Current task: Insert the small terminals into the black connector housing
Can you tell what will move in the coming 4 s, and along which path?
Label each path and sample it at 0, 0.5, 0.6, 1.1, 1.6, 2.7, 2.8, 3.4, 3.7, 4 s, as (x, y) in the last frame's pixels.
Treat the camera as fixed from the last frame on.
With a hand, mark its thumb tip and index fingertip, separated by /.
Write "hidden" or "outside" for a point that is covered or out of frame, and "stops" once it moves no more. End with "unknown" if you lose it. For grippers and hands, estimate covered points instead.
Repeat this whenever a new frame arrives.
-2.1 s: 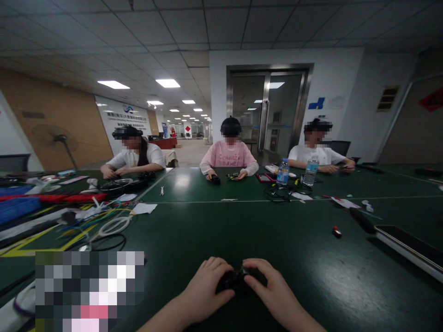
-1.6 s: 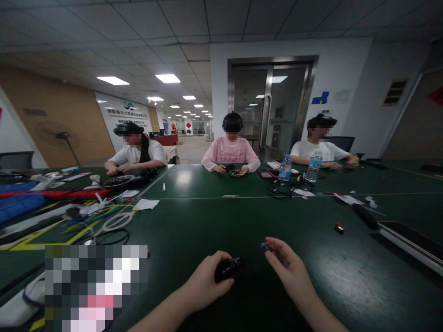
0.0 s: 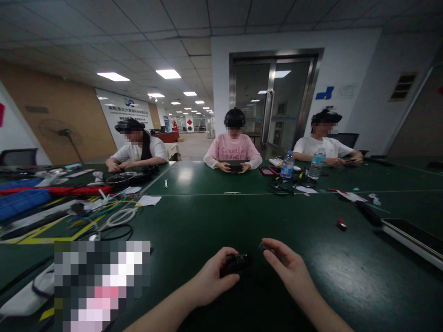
small dark terminal piece: (262, 246) (247, 262) (243, 264) (242, 265) (244, 269) stops
right hand: (264, 251)/(261, 241) (252, 268)/(246, 258) (249, 273)/(242, 263) (249, 278)/(241, 267) stops

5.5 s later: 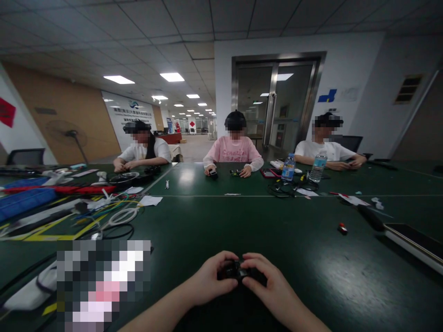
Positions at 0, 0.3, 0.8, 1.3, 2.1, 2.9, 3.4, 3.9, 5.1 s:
small dark terminal piece: (243, 271) (252, 256) (270, 245) (274, 242) (275, 242) (270, 245) (262, 249) (248, 266) (243, 268)
right hand: (245, 278)/(240, 269) (254, 262)/(250, 254) (273, 247)/(268, 239) (279, 243)/(274, 235) (280, 243)/(276, 236) (275, 246)/(271, 238) (267, 253)/(262, 245) (249, 273)/(248, 261) (249, 279)/(245, 267)

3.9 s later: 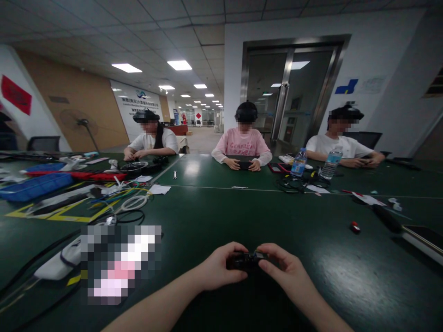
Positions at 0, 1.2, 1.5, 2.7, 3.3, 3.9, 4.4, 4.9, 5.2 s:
left hand: (245, 280)/(249, 257) (241, 273)/(248, 247) (243, 272)/(251, 258) (244, 271)/(253, 264) (244, 271)/(252, 264) (243, 272)/(251, 265) (242, 272)/(247, 249) (243, 271)/(252, 258) (242, 271)/(251, 257)
right hand: (258, 264)/(256, 253) (257, 270)/(253, 259) (257, 270)/(255, 267) (257, 269)/(250, 262) (256, 270)/(250, 262) (257, 270)/(250, 263) (257, 269)/(250, 255) stops

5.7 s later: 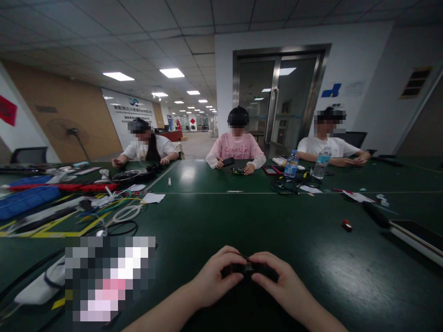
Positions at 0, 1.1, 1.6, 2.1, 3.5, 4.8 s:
small dark terminal piece: (248, 267) (249, 268) (248, 270) (249, 271) (248, 271) (260, 253)
left hand: (239, 278)/(247, 265) (240, 283)/(241, 244) (244, 286)/(247, 262) stops
right hand: (254, 274)/(247, 261) (251, 274)/(246, 266) (251, 277)/(245, 268) (251, 279)/(245, 269) (252, 280)/(245, 269) (263, 258)/(258, 248)

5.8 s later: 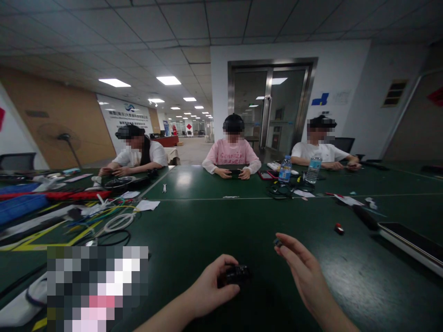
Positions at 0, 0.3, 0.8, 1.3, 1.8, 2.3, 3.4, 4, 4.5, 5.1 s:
small dark terminal piece: (278, 243) (277, 243) (272, 246) (249, 269) (243, 278) (242, 277) (244, 272) stops
left hand: (237, 293)/(240, 270) (237, 294)/(239, 269) (237, 294)/(240, 269) (237, 294)/(240, 270) (238, 293)/(240, 270) (238, 293)/(239, 267) (234, 290)/(240, 265) (233, 282)/(238, 261) (233, 279)/(236, 255) (234, 286)/(238, 264)
right hand: (282, 246)/(276, 236) (281, 247)/(275, 237) (273, 251)/(271, 238) (253, 274)/(248, 265) (246, 285)/(239, 278) (246, 287)/(239, 277) (252, 285)/(245, 279) (250, 277)/(243, 274) (249, 273)/(244, 271) (249, 278)/(242, 265)

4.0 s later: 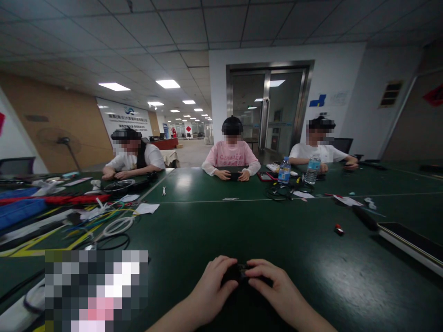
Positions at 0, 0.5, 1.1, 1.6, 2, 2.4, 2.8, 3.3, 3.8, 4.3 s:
left hand: (233, 285)/(238, 263) (233, 282)/(236, 257) (234, 289)/(238, 266) (234, 286)/(236, 267) (234, 288)/(237, 268) (236, 289)/(236, 265) (235, 288)/(235, 262) (236, 287)/(237, 266) (236, 294)/(240, 269) (233, 290)/(236, 264)
right hand: (250, 279)/(243, 277) (249, 275)/(244, 274) (249, 280)/(242, 267) (248, 280)/(242, 271) (249, 280)/(242, 269) (249, 280)/(241, 271) (250, 282)/(242, 268) (249, 284)/(242, 269) (250, 287)/(243, 278) (248, 289)/(242, 276)

